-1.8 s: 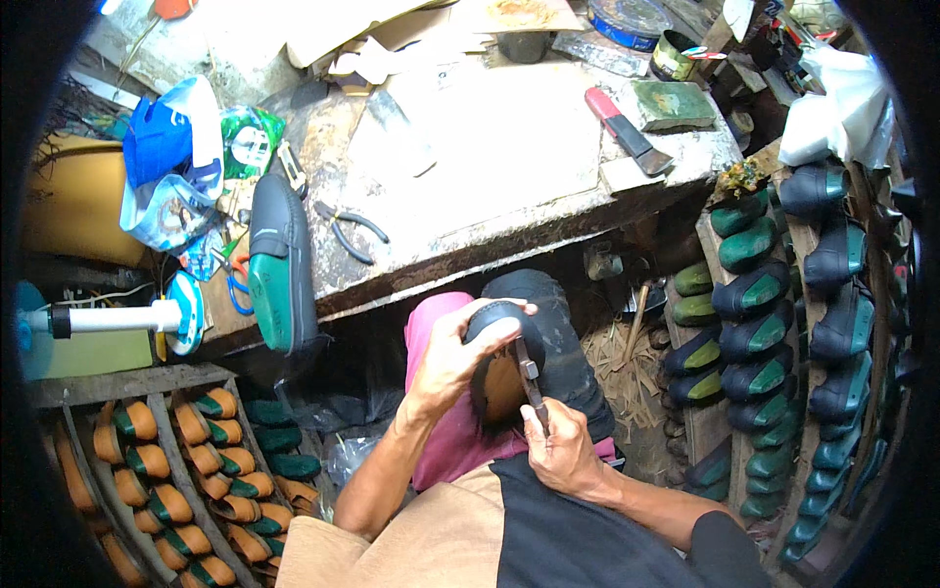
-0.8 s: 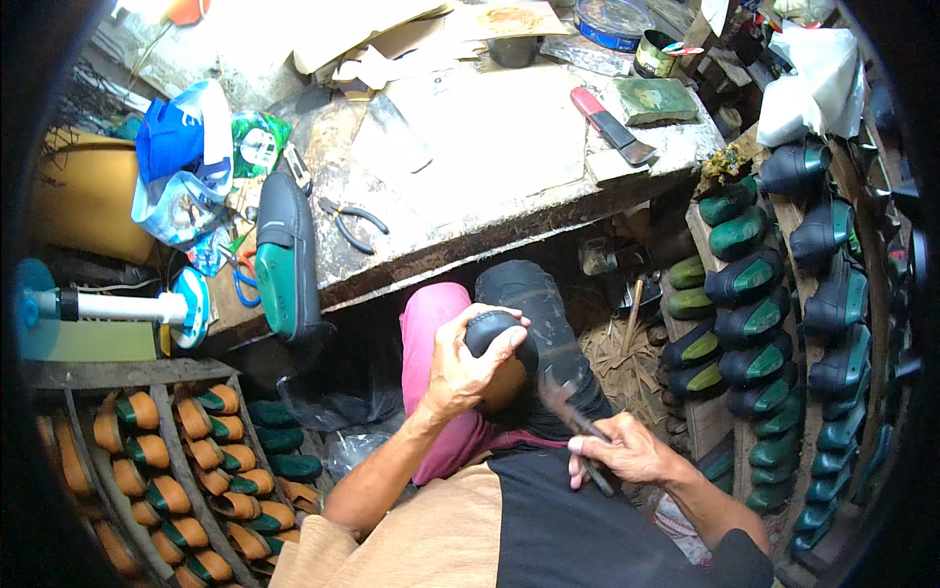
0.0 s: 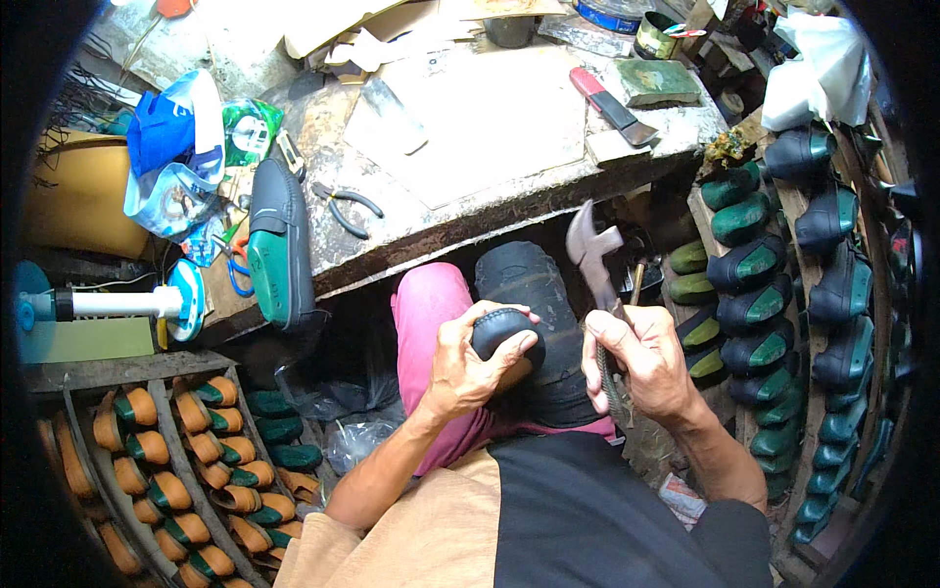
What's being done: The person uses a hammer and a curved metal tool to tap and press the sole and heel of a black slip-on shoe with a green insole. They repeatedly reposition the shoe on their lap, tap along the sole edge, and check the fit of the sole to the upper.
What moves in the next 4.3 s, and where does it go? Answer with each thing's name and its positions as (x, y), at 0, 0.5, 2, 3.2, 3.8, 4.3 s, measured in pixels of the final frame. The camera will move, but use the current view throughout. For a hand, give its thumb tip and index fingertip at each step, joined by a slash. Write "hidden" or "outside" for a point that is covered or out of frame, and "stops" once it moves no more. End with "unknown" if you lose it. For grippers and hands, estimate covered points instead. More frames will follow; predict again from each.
metal lasting pliers with hammer head: (602, 291) (566, 302) (442, 153) (533, 243) (533, 283) (517, 289)
black slip-on shoe on green last: (507, 347) (516, 344) (485, 321) stops
left hand: (533, 338)/(523, 314) (541, 340)/(530, 315) (498, 272)/(497, 270) (514, 285)/(508, 277) (503, 283)/(502, 274) (498, 287)/(495, 272)
right hand: (590, 317)/(588, 363) (563, 339)/(588, 377) (474, 164)/(478, 152) (507, 279)/(513, 277) (536, 331)/(548, 256) (529, 333)/(529, 262)

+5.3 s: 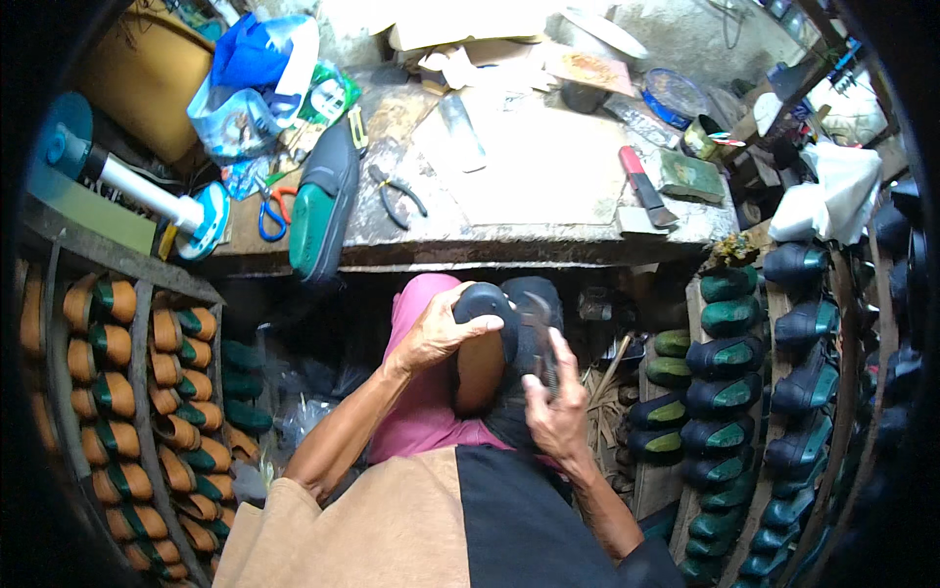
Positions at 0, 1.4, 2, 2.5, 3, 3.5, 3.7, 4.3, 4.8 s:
metal lasting pliers with hammer head: (542, 341) (564, 404) (574, 399) (568, 397) (558, 408) (557, 420) (552, 416) (551, 390) (536, 396)
black slip-on shoe on green last: (483, 347) (504, 384) (512, 382) (509, 382) (470, 325) (491, 352) (493, 352) (516, 353) (504, 363)
left hand: (505, 325)/(506, 305) (539, 413)/(536, 377) (552, 411)/(544, 378) (547, 408)/(544, 372) (482, 291)/(473, 256) (514, 342)/(504, 278) (499, 333)/(501, 273) (517, 365)/(536, 299) (540, 343)/(552, 318)
right hand: (534, 381)/(555, 329) (578, 451)/(578, 394) (583, 448)/(590, 387) (576, 442)/(582, 393) (554, 446)/(568, 416) (548, 447)/(577, 436) (538, 438)/(543, 451) (547, 413)/(537, 420) (518, 414)/(537, 433)

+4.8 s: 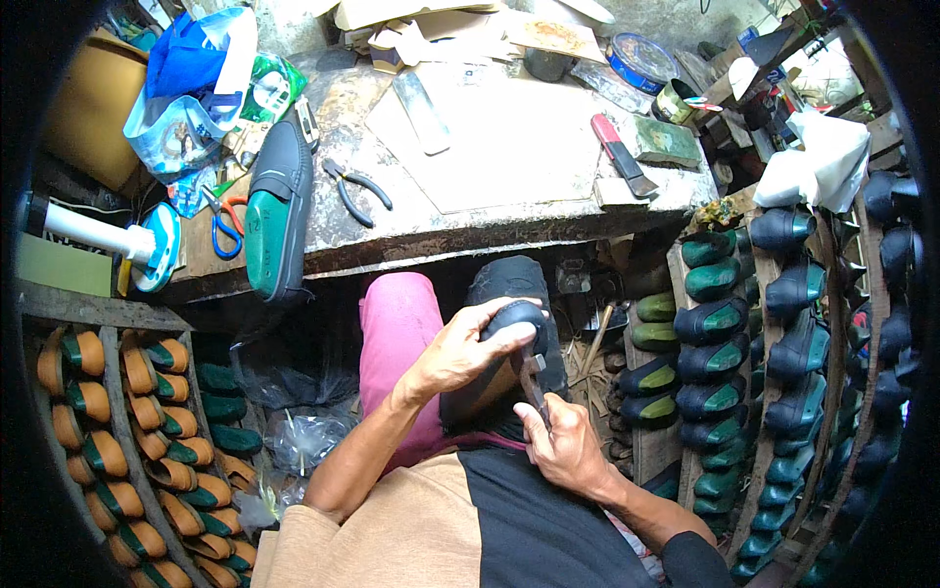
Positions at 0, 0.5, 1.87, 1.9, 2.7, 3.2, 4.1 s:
metal lasting pliers with hammer head: (533, 388) (523, 406) (596, 350) (586, 353) (563, 161) (528, 160) (529, 246)
black slip-on shoe on green last: (496, 360) (501, 362) (512, 371) (514, 370) (473, 342) (472, 340) (494, 351)
left hand: (532, 336)/(540, 306) (530, 353)/(543, 323) (560, 384)/(525, 295) (561, 384)/(524, 295) (484, 285)/(472, 246) (480, 287)/(476, 254) (519, 299)/(508, 257)
right hand: (517, 410)/(538, 426) (513, 425)/(529, 432) (573, 398)/(586, 410) (575, 399)/(587, 409) (550, 195)/(557, 195) (525, 182)/(529, 173) (510, 278)/(513, 286)

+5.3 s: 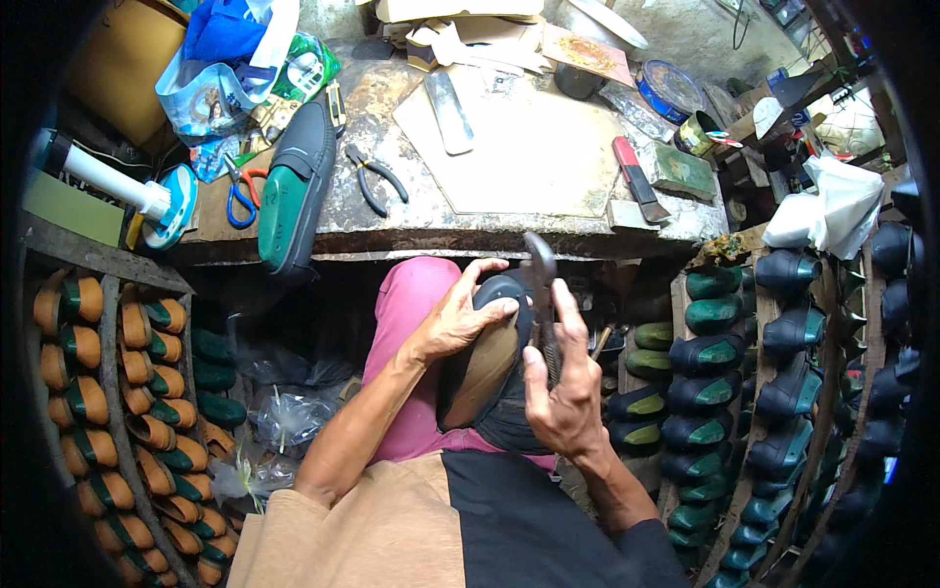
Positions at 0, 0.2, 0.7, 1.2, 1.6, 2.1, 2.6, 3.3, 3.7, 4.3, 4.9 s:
metal lasting pliers with hammer head: (545, 297) (522, 313) (543, 301) (513, 327) (531, 324) (513, 318) (511, 465) hidden hidden hidden (515, 462)
black slip-on shoe on green last: (486, 353) (483, 350) (484, 351) (478, 354) (481, 350) (478, 356) (478, 350) (495, 371) (478, 362) (463, 364) (482, 377)
left hand: (514, 305)/(507, 265) (514, 307)/(510, 264) (512, 312)/(502, 260) (510, 321)/(506, 269) (509, 337)/(497, 300) (510, 335)/(497, 305) (492, 333)/(477, 302) (466, 304)/(488, 273) (456, 327)/(470, 319) (429, 371)/(445, 351) (485, 417)/(522, 346)
right hand: (534, 353)/(561, 283) (519, 355)/(537, 293) (525, 355)/(554, 293) (510, 366)/(521, 322) (526, 367)/(535, 335) (516, 349)/(518, 337) (518, 488)/(530, 474) (510, 373)/(476, 356) (515, 355)/(488, 344) (497, 341)/(477, 325) (534, 483)/(544, 471)

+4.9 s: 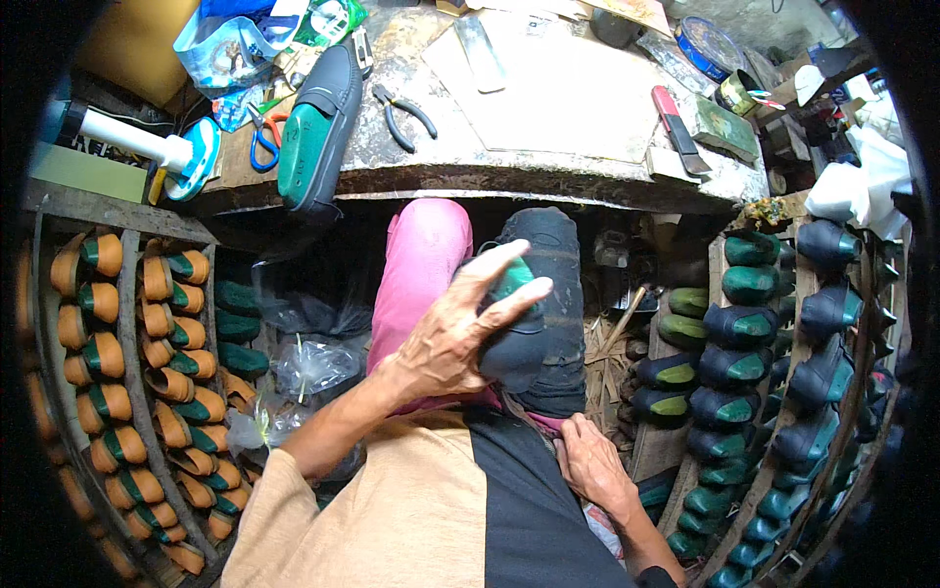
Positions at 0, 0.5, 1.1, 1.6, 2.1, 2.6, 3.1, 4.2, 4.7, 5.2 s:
metal lasting pliers with hammer head: (538, 420) (530, 412) (558, 387) (541, 316) (563, 319) (561, 314) (544, 323) hidden hidden hidden
black slip-on shoe on green last: (508, 320) (476, 286) (483, 303) (487, 307) (503, 301) (504, 305) (505, 300) (504, 317) (507, 309) (505, 297)
left hand: (509, 367)/(553, 285) (500, 314)/(478, 197) (504, 244)/(512, 205) (510, 255)/(521, 216) (513, 282)/(531, 221) (507, 293)/(528, 222) (509, 286)/(522, 221) (518, 396)/(495, 251) (527, 379)/(517, 242) (529, 377)/(498, 243)
right hand: (555, 445)/(566, 433) (547, 445)/(562, 440) (541, 418)/(532, 419) (527, 356)/(514, 335) (543, 356)/(529, 338) (545, 345)/(553, 375) (533, 359)/(540, 373) (532, 371)/(552, 301) (493, 364)/(538, 269) (487, 362)/(536, 274)

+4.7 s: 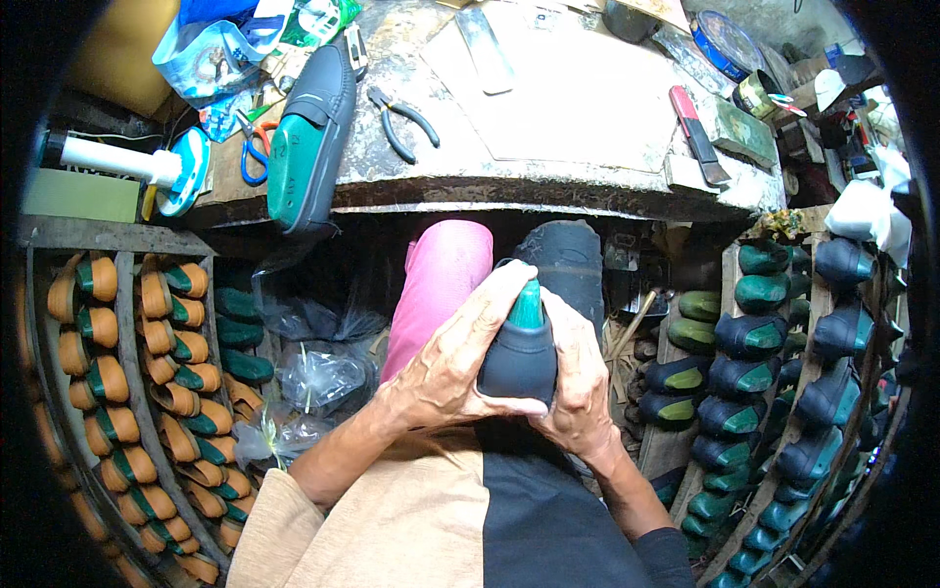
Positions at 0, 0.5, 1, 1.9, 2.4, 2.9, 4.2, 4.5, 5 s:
black slip-on shoe on green last: (519, 345) (516, 331) (522, 345) (501, 351) (501, 351) (501, 351) (589, 313) (595, 313) (566, 297)
black slip-on shoe on green last: (310, 138) (310, 138) (310, 138) (310, 138) (312, 129) (324, 160) (524, 363) (511, 297) (450, 297)
left hand: (538, 410)/(530, 271) (539, 406)/(509, 272) (546, 428)/(540, 292) (431, 334)/(410, 253) (321, 168)/(289, 148) (295, 206)/(296, 169) (498, 393)/(541, 318) (524, 338)/(491, 210) (428, 326)/(460, 241)
right hand: (503, 390)/(551, 296) (496, 388)/(549, 300) (612, 315)/(626, 258) (570, 268)/(569, 243) (581, 329)/(576, 315) (552, 342)/(549, 301) (588, 383)/(622, 303) (594, 365)/(620, 288) (592, 352)/(604, 259)

